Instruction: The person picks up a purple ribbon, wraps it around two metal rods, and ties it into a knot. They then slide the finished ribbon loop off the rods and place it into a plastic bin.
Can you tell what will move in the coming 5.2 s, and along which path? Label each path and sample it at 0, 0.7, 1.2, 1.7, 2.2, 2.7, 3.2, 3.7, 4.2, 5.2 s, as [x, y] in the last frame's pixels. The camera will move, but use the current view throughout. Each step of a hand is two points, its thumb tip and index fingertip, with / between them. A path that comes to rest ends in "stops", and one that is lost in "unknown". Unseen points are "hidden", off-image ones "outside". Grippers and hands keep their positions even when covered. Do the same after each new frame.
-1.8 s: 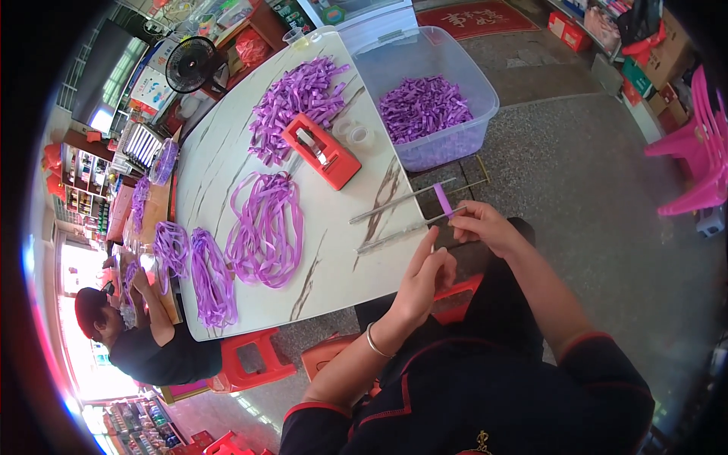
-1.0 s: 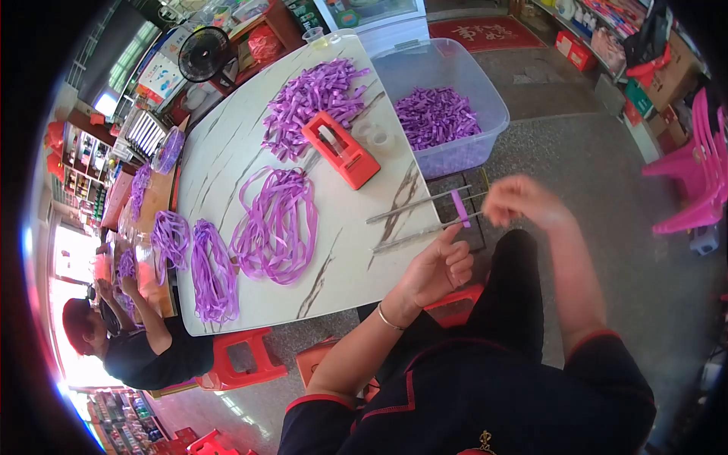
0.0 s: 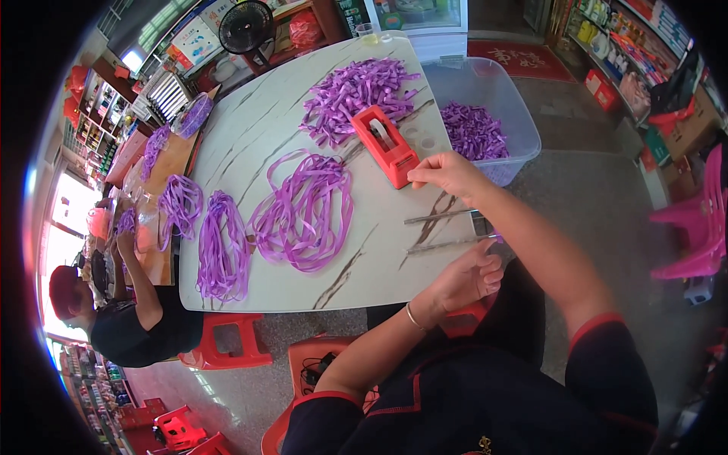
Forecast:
piece of clear tape: [405, 172] [481, 213] hidden hidden hidden hidden hidden hidden hidden hidden
right hand: [408, 176]/[411, 180] [483, 209]/[489, 209] [495, 222]/[500, 215] [506, 219]/[523, 218] [493, 218]/[478, 218] [489, 220]/[480, 222] [489, 219]/[486, 225] [505, 208]/[496, 222] [487, 221]/[479, 229] [494, 222]/[491, 229]

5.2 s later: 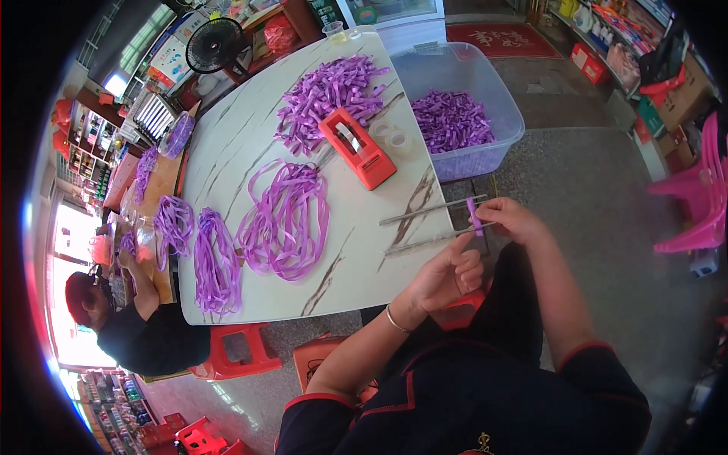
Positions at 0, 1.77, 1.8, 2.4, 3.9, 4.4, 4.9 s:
purple ribbon: hidden hidden hidden hidden [358, 271] [453, 240] [499, 274]
left hand: [466, 252]/[482, 230] [382, 235]/[390, 206] [394, 237]/[400, 206] [339, 226]/[321, 201] [368, 214]/[366, 205] [351, 251]/[348, 219] [475, 271]/[488, 254]
right hand: [476, 213]/[474, 220] [352, 41]/[351, 53] [356, 40]/[352, 53] [481, 227]/[480, 238] [393, 205]/[375, 203] [516, 204]/[511, 214] [533, 256]/[535, 267]

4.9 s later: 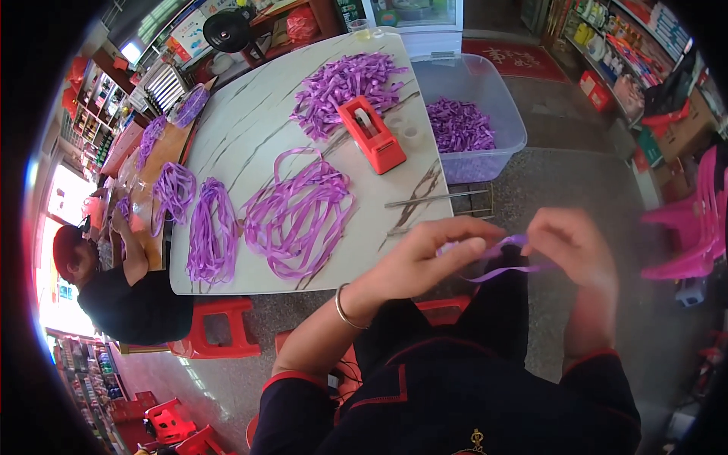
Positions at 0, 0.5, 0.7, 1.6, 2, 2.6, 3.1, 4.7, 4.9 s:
purple ribbon: [500, 253] [497, 260] [502, 255] [494, 227] [475, 258] [504, 247] [506, 255] [479, 271] [484, 265]
left hand: [480, 245]/[491, 233] [478, 248]/[489, 241] [488, 253]/[494, 260] [490, 234]/[488, 238] [479, 198]/[482, 205] [513, 170]/[511, 177] [449, 264]/[441, 271] [469, 265]/[467, 259] [470, 257]/[469, 256]
right hand: [532, 239]/[533, 250] [527, 248]/[527, 247] [514, 251]/[514, 246] [486, 265]/[474, 257] [482, 322]/[477, 317] [496, 326]/[489, 325] [560, 252]/[564, 235] [490, 259]/[489, 274] [499, 247]/[493, 262]

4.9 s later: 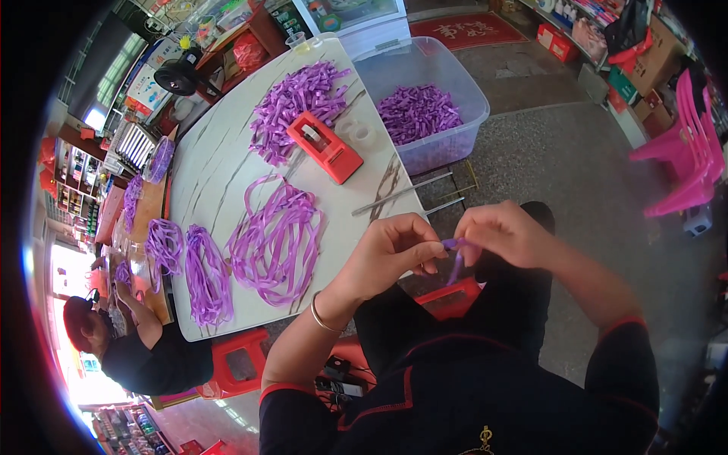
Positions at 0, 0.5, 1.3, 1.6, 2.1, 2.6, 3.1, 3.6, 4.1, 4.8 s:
purple ribbon: [455, 253] [446, 251] [450, 247] [464, 253] [475, 188] [439, 188] [451, 214] [459, 256] [466, 259] [466, 212]
left hand: [438, 248]/[437, 247] [433, 241]/[435, 247] [440, 236]/[443, 248] [452, 254]/[454, 261] [412, 180]/[410, 186] [427, 175]/[424, 174] [434, 179]/[428, 177] stops
right hand: [465, 231]/[465, 247] [456, 237]/[459, 238] [463, 239]/[467, 250] [479, 254]/[484, 268] [472, 174]/[467, 185] [445, 194]/[441, 203] [463, 249]/[458, 253] [488, 343]/[485, 339] [494, 350]/[488, 344] [519, 249]/[503, 227]

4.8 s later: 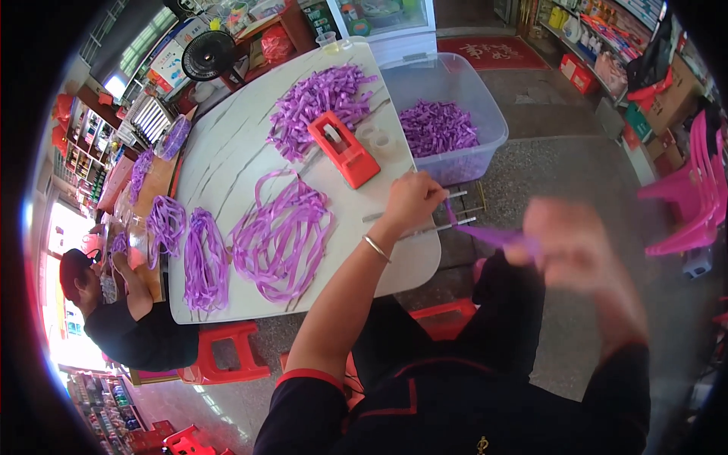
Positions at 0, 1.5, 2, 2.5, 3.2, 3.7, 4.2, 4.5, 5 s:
purple ribbon: [478, 232] [462, 247] [449, 192] [453, 218] [454, 209] stops
left hand: [442, 195]/[436, 195] [445, 198]/[441, 197] [435, 186]/[431, 191] [446, 198]/[443, 196] [447, 196]/[442, 198] [447, 197]/[441, 196] [446, 197]/[441, 194] [447, 203]/[446, 206] [453, 244]/[463, 229]
right hand: [530, 273]/[518, 250] [485, 302]/[472, 300] [449, 154]/[437, 163] [458, 227]/[453, 226] [453, 223]/[453, 228] [459, 227]/[456, 229] [459, 229]/[456, 230] [459, 231]/[456, 235] [461, 230]/[458, 237]

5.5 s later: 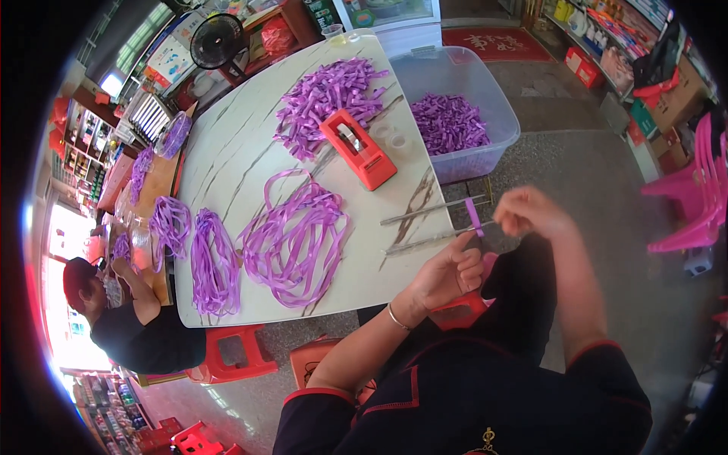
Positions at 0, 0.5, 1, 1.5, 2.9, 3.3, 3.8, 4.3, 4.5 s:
piece of clear tape: hidden hidden [375, 166] [407, 174] hidden hidden hidden hidden hidden
right hand: [498, 203]/[494, 218] [362, 148]/[369, 152] [381, 176]/[385, 178] [412, 167]/[422, 166] [482, 196]/[489, 195] [459, 213]/[445, 213] [466, 212]/[463, 219] [484, 193]/[477, 211] [482, 202]/[478, 216]

